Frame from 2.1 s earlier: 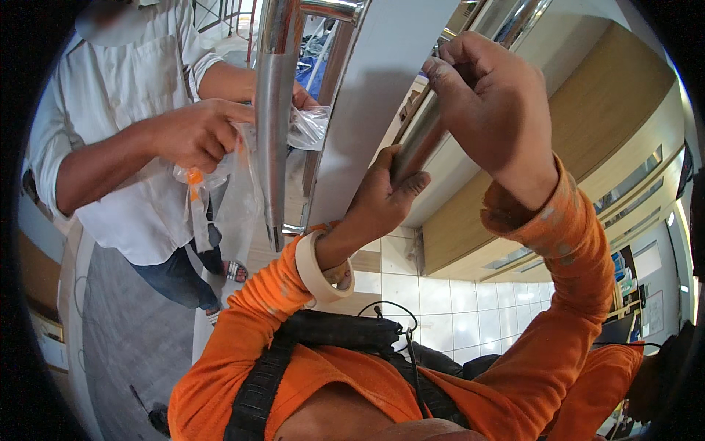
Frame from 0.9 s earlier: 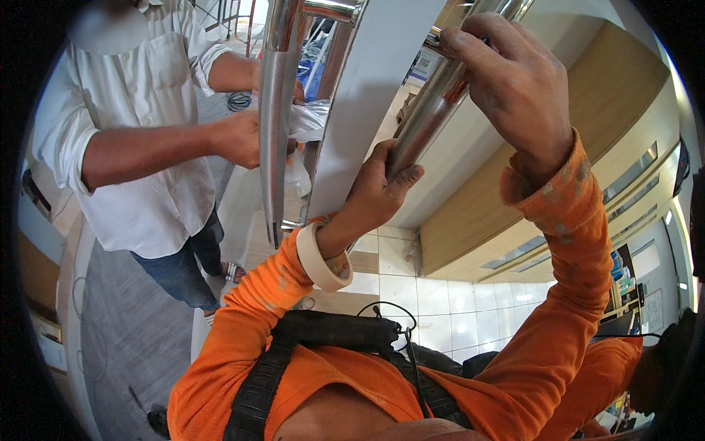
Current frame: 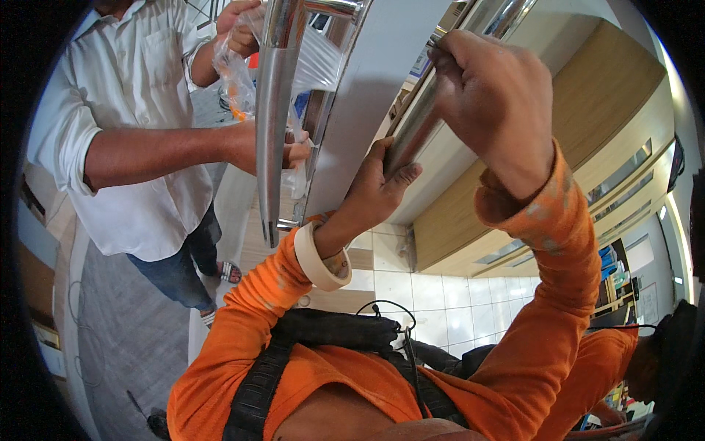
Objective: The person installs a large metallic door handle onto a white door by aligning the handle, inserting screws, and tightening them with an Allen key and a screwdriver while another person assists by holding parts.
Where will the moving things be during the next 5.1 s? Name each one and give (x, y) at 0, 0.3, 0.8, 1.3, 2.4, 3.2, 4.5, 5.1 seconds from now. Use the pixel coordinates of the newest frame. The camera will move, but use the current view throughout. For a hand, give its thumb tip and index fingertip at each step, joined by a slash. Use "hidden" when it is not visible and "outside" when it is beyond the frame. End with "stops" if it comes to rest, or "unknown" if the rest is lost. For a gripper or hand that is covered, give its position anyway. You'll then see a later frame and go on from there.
long steel door handle: (419, 121) (411, 130) (432, 119) (430, 117) (422, 105) (414, 125) (445, 106) (404, 98)
small metal Allen key: hidden hidden hidden hidden hidden hidden (490, 94) (484, 52)
white door with protective film: (358, 99) (358, 99) (358, 99) (358, 99) (358, 99) (358, 99) (385, 80) (408, 81)
left hand: (419, 165)/(403, 148) (419, 163)/(402, 144) (428, 167)/(410, 150) (428, 164)/(409, 147) (418, 147)/(400, 133) (423, 154)/(403, 136) (452, 158)/(427, 141) (440, 148)/(410, 135)
right hand: (446, 69)/(450, 59) (427, 55)/(431, 57) (485, 75)/(477, 51) (478, 68)/(460, 43) (442, 31)/(441, 26) (444, 54)/(453, 54) (502, 68)/(493, 61) (481, 38)/(474, 27)

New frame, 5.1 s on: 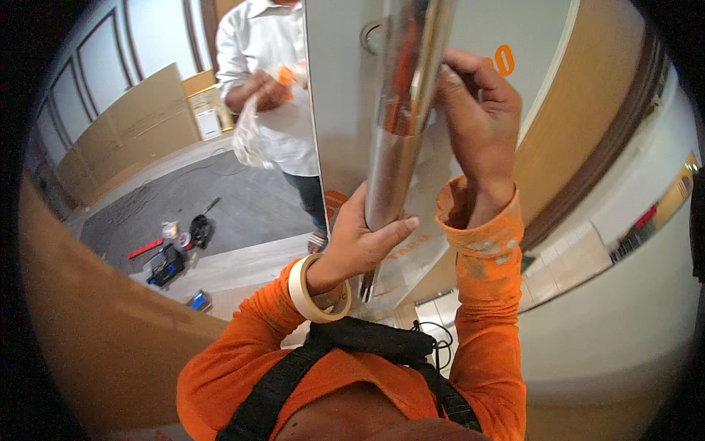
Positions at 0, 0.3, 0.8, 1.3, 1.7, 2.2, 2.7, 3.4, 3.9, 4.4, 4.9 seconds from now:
long steel door handle: (397, 143) (342, 146) (327, 151) (325, 143) (331, 137) (336, 141) (357, 143) (355, 127) (335, 140) (330, 141) (326, 141)
small metal Allen key: (445, 87) (414, 46) (408, 50) (407, 75) (415, 54) (418, 46) (493, 27) (421, 38) (399, 33) (394, 37) (392, 34)
white door with protective film: (441, 143) (434, 152) (448, 153) (432, 155) stops
left hand: (413, 224)/(402, 192) (389, 221)/(380, 198) (384, 222)/(376, 209) (379, 220)/(375, 211) (385, 214)/(377, 208) (390, 220)/(380, 208) (397, 220)/(382, 204) (396, 208)/(383, 194) (393, 216)/(388, 206) (390, 217)/(382, 210) (393, 220)/(377, 203)
right hand: (436, 66)/(433, 54) (409, 47)/(409, 38) (410, 54)/(409, 55) (434, 50)/(415, 60) (432, 36)/(424, 62) (436, 20)/(434, 59) (490, 17)/(473, 28) (424, 43)/(419, 36) (416, 47)/(411, 37) (406, 52)/(403, 52) (425, 44)/(411, 53)

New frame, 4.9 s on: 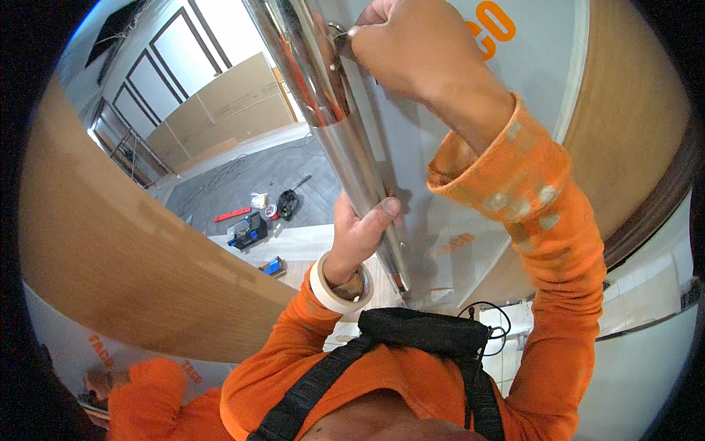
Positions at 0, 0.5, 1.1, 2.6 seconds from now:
small metal Allen key: (345, 34) (366, 43) (364, 44) (347, 34)
right hand: (374, 34)/(378, 43) (370, 31)/(365, 40) (370, 50)/(372, 40) (368, 1)/(374, 21)

